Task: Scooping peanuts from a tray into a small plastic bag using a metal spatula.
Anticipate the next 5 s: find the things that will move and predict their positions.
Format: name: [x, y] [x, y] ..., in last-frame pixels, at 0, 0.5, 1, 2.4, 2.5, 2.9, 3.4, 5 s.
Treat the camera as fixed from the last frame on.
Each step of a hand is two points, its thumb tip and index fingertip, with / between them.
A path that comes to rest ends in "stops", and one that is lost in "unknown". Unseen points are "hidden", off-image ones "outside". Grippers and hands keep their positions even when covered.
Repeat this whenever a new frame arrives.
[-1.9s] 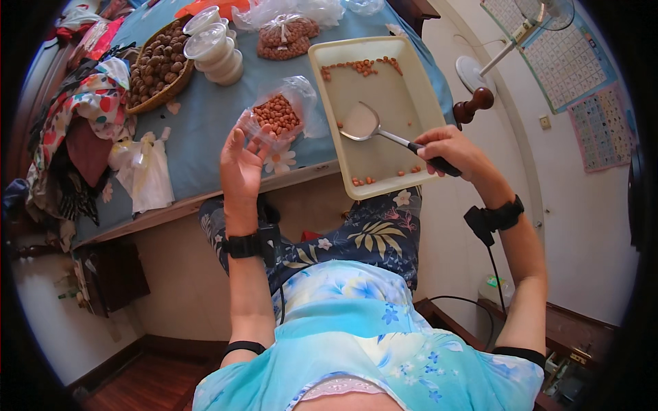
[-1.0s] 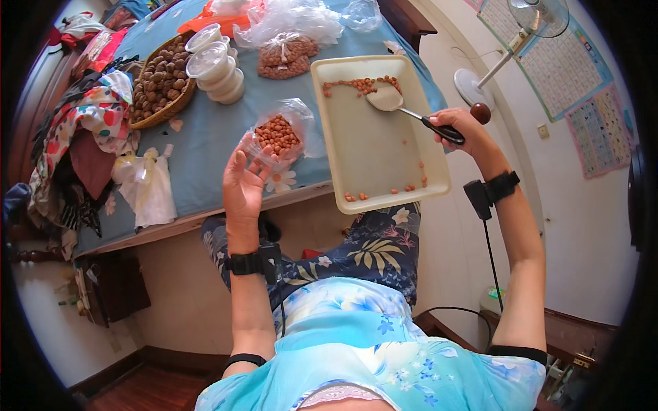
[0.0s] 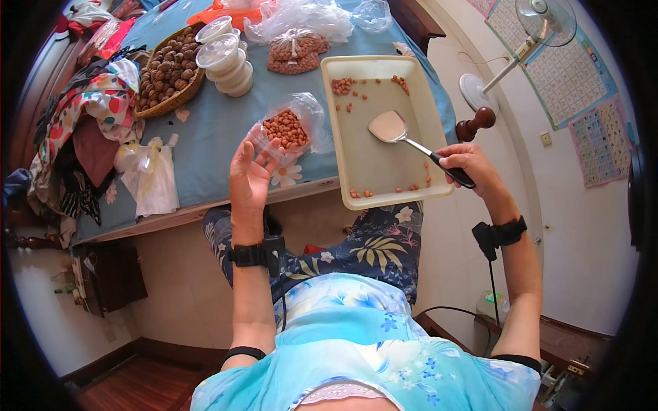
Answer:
metal spatula with black handle: [416, 146] [375, 136] [362, 119] [354, 139] [340, 145] [361, 128] [424, 135] [405, 102]
right hand: [443, 160]/[436, 158] [389, 155]/[390, 159] [362, 132]/[364, 137] [385, 165]/[378, 163] [362, 171]/[357, 165] [388, 158]/[384, 154] [443, 145]/[444, 153] [406, 117]/[413, 122]

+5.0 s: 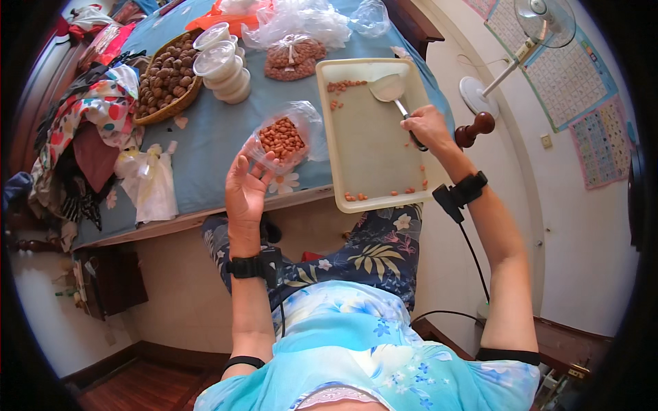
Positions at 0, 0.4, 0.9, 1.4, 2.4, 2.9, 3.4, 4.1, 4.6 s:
metal spatula with black handle: [402, 108] [380, 109] [387, 160] [358, 124] [359, 125] [374, 137] [325, 150] [368, 130] [355, 114]
right hand: [403, 123]/[410, 128] [392, 130]/[400, 134] [405, 174]/[405, 179] [361, 136]/[368, 145] [360, 142]/[360, 145] [399, 166]/[393, 166] [353, 181]/[357, 172] [380, 141]/[385, 150] [354, 125]/[361, 130]

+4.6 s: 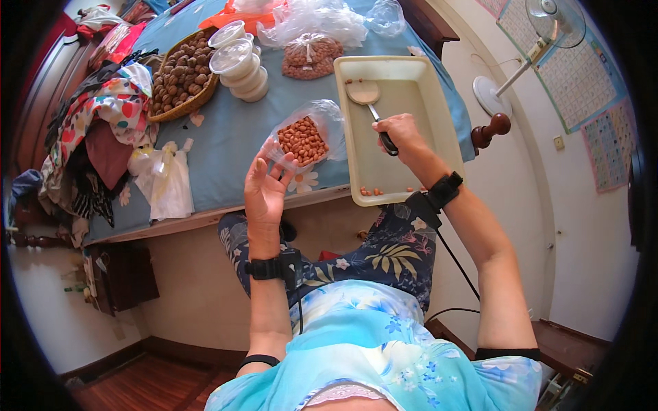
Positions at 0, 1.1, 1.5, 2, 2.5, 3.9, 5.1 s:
metal spatula with black handle: [374, 114] [383, 114] [384, 103] [401, 109] [407, 133] [371, 114] [380, 114]
right hand: [373, 124]/[380, 130] [384, 134]/[390, 142] [396, 136]/[399, 131] [410, 140]/[414, 135] [420, 153]/[423, 154] [369, 127]/[375, 135] [388, 134]/[389, 138]

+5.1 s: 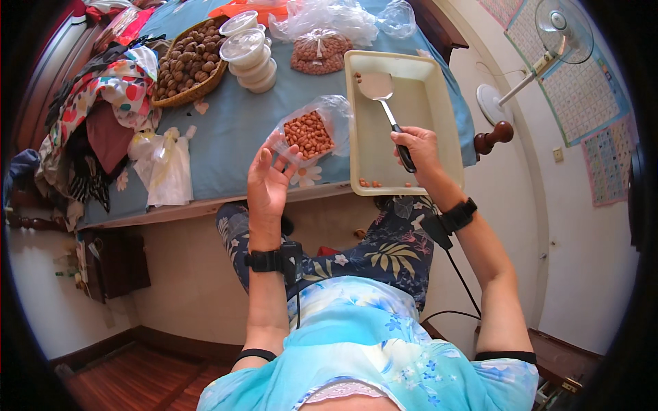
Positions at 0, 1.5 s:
metal spatula with black handle: [389, 113] [396, 94]
right hand: [395, 134]/[396, 137] [422, 129]/[417, 112]

